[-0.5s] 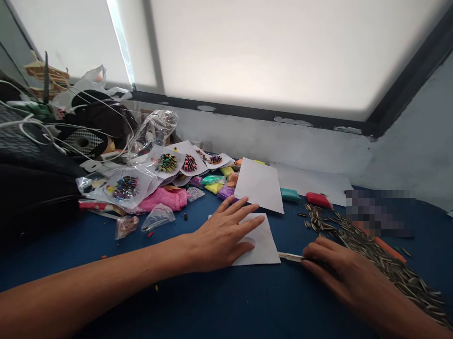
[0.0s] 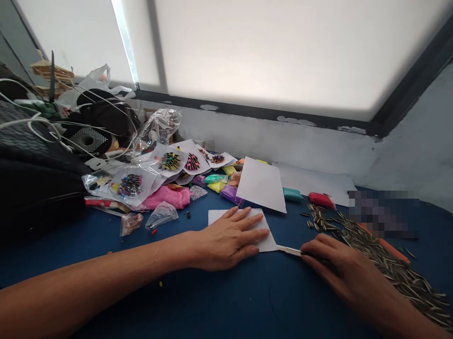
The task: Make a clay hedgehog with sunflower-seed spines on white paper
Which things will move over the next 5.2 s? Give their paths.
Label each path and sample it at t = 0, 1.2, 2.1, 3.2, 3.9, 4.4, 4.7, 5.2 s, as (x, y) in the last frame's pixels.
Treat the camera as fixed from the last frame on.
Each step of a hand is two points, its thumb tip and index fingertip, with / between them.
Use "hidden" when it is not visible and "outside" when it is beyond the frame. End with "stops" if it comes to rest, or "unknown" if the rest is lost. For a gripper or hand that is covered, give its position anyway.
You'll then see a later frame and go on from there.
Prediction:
folded white paper: (243, 231) (242, 230) (245, 231) (246, 232) (246, 231) (246, 231) (248, 233) (252, 236)
metal craft knife: (295, 252) (291, 255) (294, 253) (289, 256) (278, 258) (274, 259) (276, 256) (280, 258)
left hand: (260, 252)/(271, 233) (261, 251)/(279, 245) (260, 249)/(278, 243) (260, 249)/(278, 243) (261, 249)/(277, 243) (259, 245)/(275, 236) (254, 239)/(275, 232) (252, 244)/(268, 238)
right hand: (302, 255)/(298, 258) (305, 263)/(287, 248) (306, 262)/(289, 249) (302, 265)/(284, 250) (296, 269)/(277, 255) (294, 266)/(274, 255) (292, 264)/(276, 255) (293, 264)/(281, 259)

